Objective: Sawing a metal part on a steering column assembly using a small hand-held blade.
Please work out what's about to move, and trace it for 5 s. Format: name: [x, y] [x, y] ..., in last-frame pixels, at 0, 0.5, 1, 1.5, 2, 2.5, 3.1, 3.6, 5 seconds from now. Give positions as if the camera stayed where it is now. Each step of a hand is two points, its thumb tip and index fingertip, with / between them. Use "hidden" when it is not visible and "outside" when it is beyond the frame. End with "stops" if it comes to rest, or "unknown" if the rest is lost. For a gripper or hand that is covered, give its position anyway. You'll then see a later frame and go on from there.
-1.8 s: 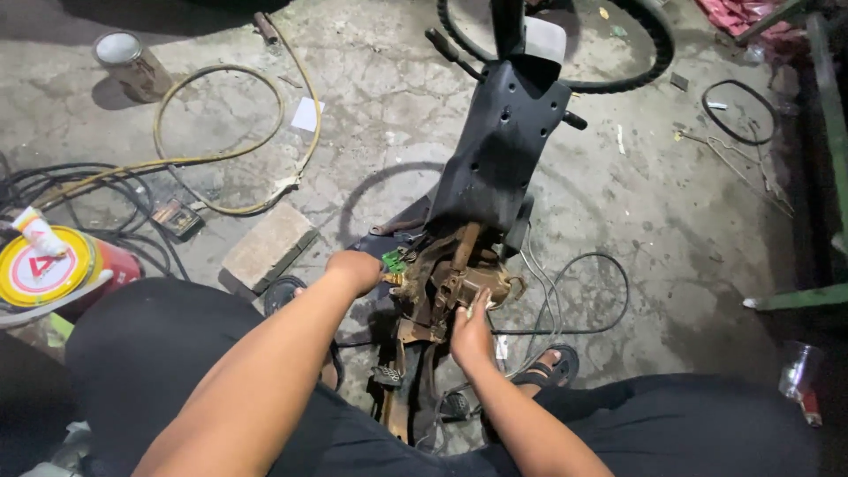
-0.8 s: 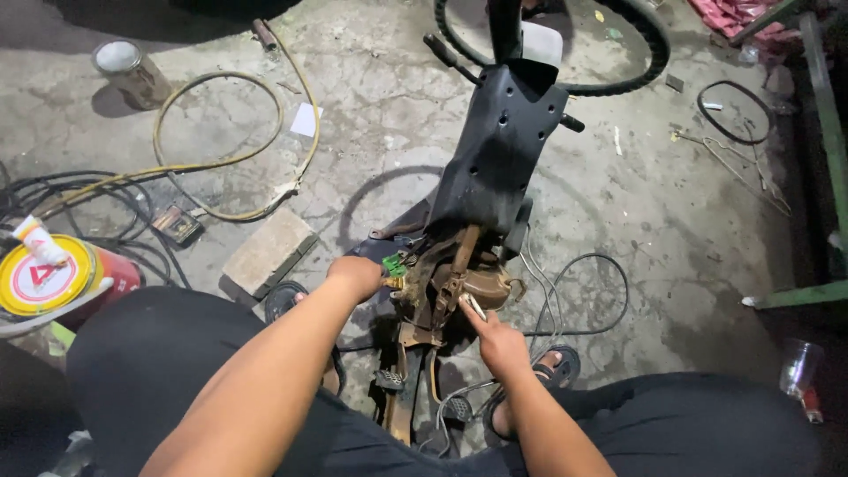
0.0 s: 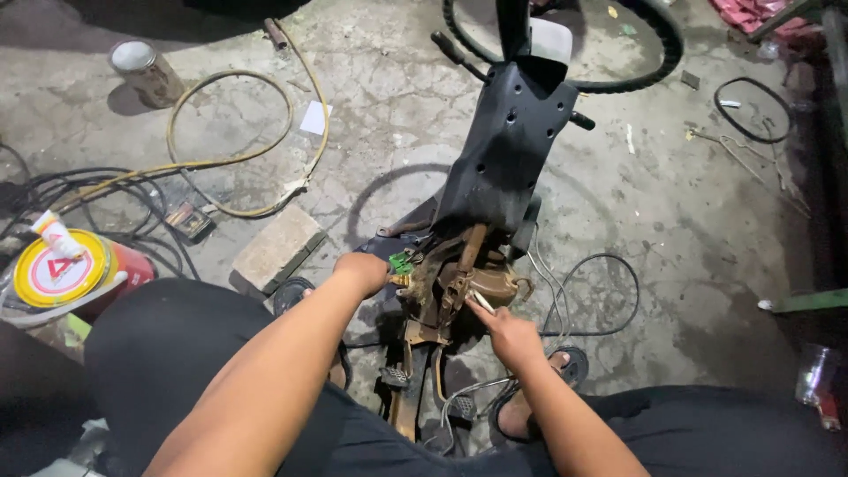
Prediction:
small pale hand-held blade: [482, 302] [479, 300] [494, 280] [481, 284] [491, 277] [506, 281] [492, 280] [498, 271] [476, 257]
small yellow wire brush: [400, 280] [400, 280] [398, 280] [399, 278] [400, 278] [398, 281] [399, 282] hidden [428, 256]
left hand: [388, 276]/[379, 272] [387, 277]/[379, 274] [388, 275]/[379, 274] [388, 274]/[380, 274] [388, 277]/[379, 274] [389, 277]/[381, 276] [381, 273]/[372, 274] [353, 263]/[346, 267] [419, 256]/[415, 249]
right hand: [499, 325]/[469, 300] [493, 325]/[466, 300] [494, 304]/[487, 276] [479, 296]/[476, 284] [491, 291]/[488, 280] [506, 295]/[503, 282] [492, 293]/[488, 279] [501, 285]/[495, 263] [480, 288]/[466, 259]

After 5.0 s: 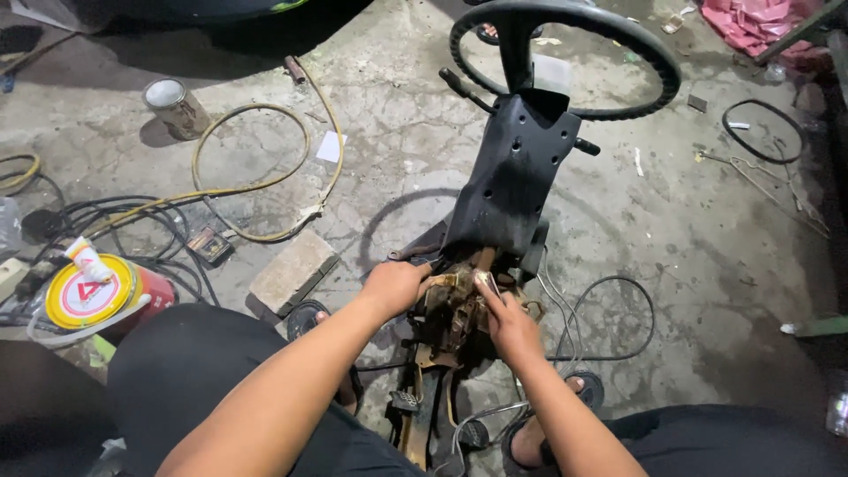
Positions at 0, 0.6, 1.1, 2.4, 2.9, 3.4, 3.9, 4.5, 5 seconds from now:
small pale hand-held blade: [486, 282] [491, 292] [508, 289] [504, 302] [515, 303] [503, 303] [505, 306] [507, 310] [500, 308]
small yellow wire brush: [439, 281] [430, 302] [413, 324] [405, 330] [410, 304] stops
left hand: [430, 281]/[426, 274] [425, 299]/[419, 296] [392, 317]/[389, 322] [395, 315]/[387, 314] [397, 302]/[389, 303] [392, 303]/[383, 307] stops
right hand: [490, 313]/[476, 284] [494, 320]/[480, 288] [506, 315]/[501, 286] [504, 318]/[500, 305] [517, 320]/[512, 304] [497, 319]/[495, 305] [505, 320]/[499, 306] [501, 323]/[500, 314] [495, 324]/[492, 313]

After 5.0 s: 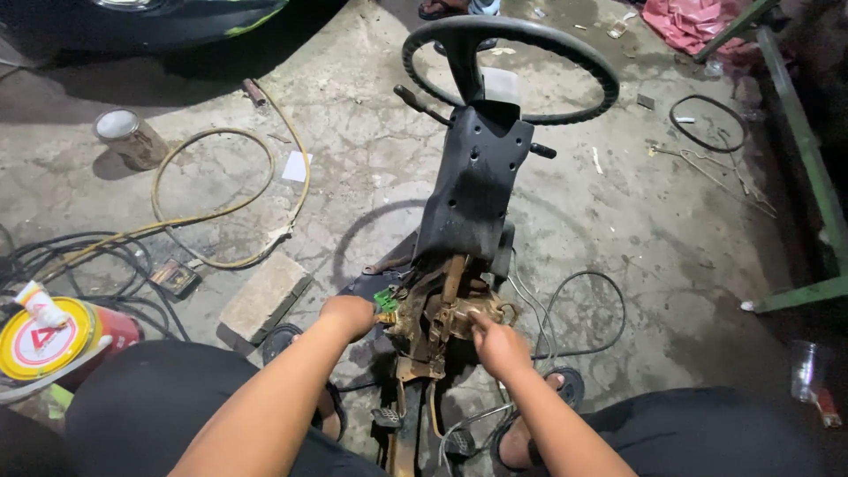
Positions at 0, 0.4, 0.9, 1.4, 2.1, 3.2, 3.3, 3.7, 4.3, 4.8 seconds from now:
small yellow wire brush: [387, 318] [386, 317] [386, 319] [386, 317] [412, 317] [404, 330] [400, 325] [389, 318] [384, 315] [382, 315]
left hand: [370, 318]/[359, 323] [373, 317]/[362, 319] [375, 317]/[362, 321] [376, 315]/[363, 319] [401, 319]/[393, 318] [395, 325]/[380, 323] [387, 315]/[373, 319] [367, 311]/[361, 319] [357, 309]/[357, 319] [359, 314]/[354, 320]
right hand: [473, 330]/[469, 320] [493, 327]/[489, 314] [471, 326]/[470, 314] [477, 325]/[473, 310] [485, 322]/[482, 309] [482, 330]/[482, 311] [465, 332]/[463, 314] [475, 328]/[471, 313] [468, 314]/[459, 304] [481, 319]/[470, 309]

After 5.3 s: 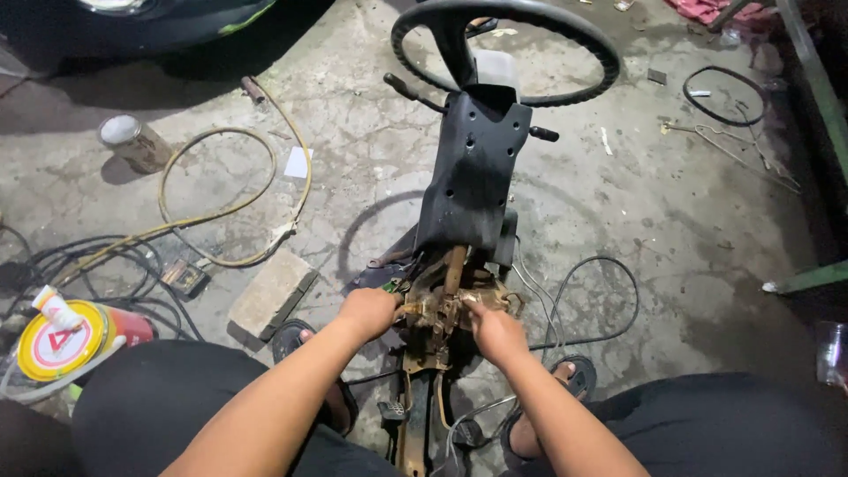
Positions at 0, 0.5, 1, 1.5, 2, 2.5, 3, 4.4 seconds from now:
small pale hand-held blade: [470, 302] [457, 329] [451, 337] [430, 327] [440, 311] [446, 292] [461, 262] [461, 293]
small yellow wire brush: [408, 310] [409, 322] [410, 323] [401, 337] [391, 348] [393, 337] [391, 307] [415, 293]
left hand: [401, 309]/[394, 307] [394, 323]/[384, 333] [381, 327]/[383, 336] [380, 328]/[383, 336] [374, 335]/[378, 340] [381, 332]/[373, 328] [385, 303]/[367, 305] [403, 296]/[399, 292]
right hand: [472, 317]/[464, 306] [448, 340]/[462, 312] [440, 346]/[456, 322] [440, 351]/[418, 324] [446, 338]/[428, 311] [452, 314]/[442, 297] [466, 286]/[456, 265] [454, 295]/[462, 269]

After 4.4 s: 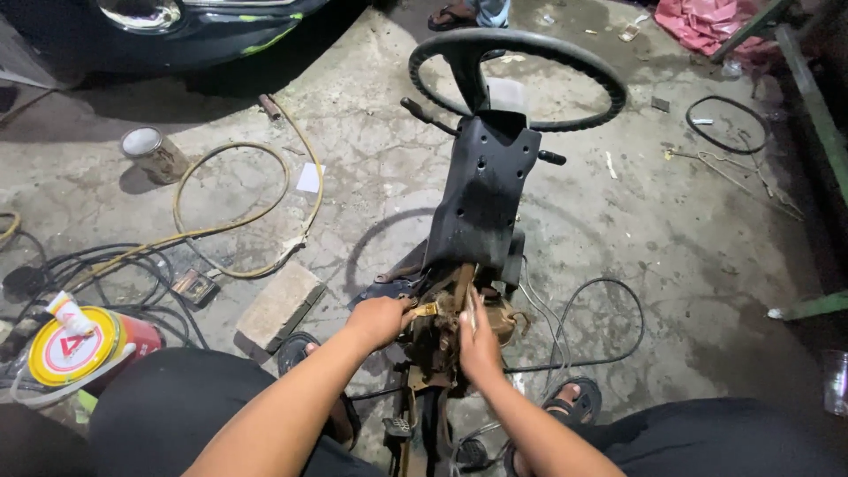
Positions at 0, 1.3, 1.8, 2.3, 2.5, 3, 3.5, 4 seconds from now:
small pale hand-held blade: [470, 311] [473, 304] [473, 294] [473, 286] [470, 307] [471, 297] [471, 283] [471, 283]
small yellow wire brush: [424, 310] [418, 310] [404, 328] [400, 331] stops
left hand: [412, 312]/[408, 308] [408, 311]/[402, 306] [398, 323]/[390, 321] [389, 327]/[374, 332] [384, 318]/[370, 326] stops
right hand: [463, 313]/[471, 287] [463, 328]/[464, 295] [459, 317]/[464, 285] [458, 310]/[465, 276] [461, 331]/[463, 300] [459, 322]/[462, 291] [468, 310]/[462, 279] [472, 316]/[462, 284]

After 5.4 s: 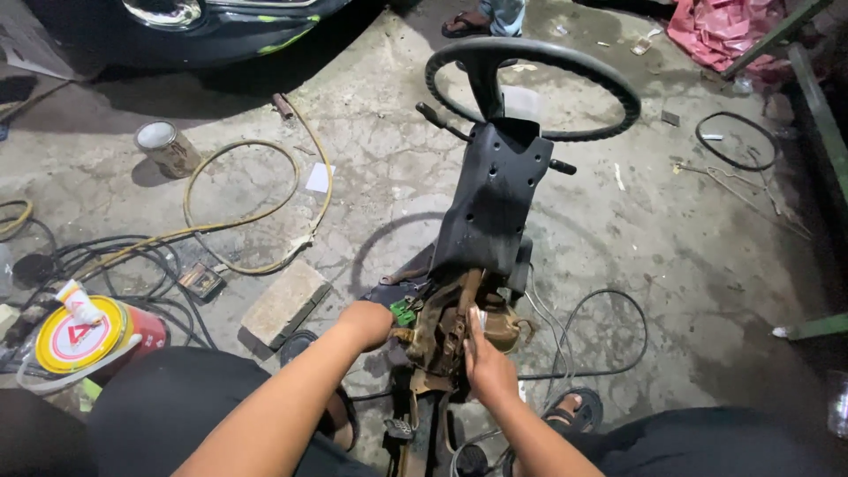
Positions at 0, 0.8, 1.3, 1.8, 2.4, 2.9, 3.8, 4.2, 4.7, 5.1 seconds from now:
small yellow wire brush: [403, 334] [411, 324] [416, 328] [414, 329] [422, 322] [423, 318] [413, 325] [407, 327] [419, 314] [430, 329]
left hand: [372, 328]/[381, 333] [383, 319]/[390, 322] [397, 323]/[396, 326] [389, 324]/[399, 320] [408, 322]/[403, 316] [412, 320]/[402, 318] [406, 324]/[398, 321] [382, 327]/[385, 331] [407, 317]/[402, 309] [420, 331]/[415, 325]
right hand: [464, 345]/[473, 308] [483, 336]/[487, 321] [490, 336]/[491, 318] [494, 337]/[485, 318] [482, 343]/[476, 324] [493, 333]/[487, 321] [479, 336]/[478, 297] [480, 338]/[473, 300] [489, 338]/[486, 323] [487, 343]/[477, 322]

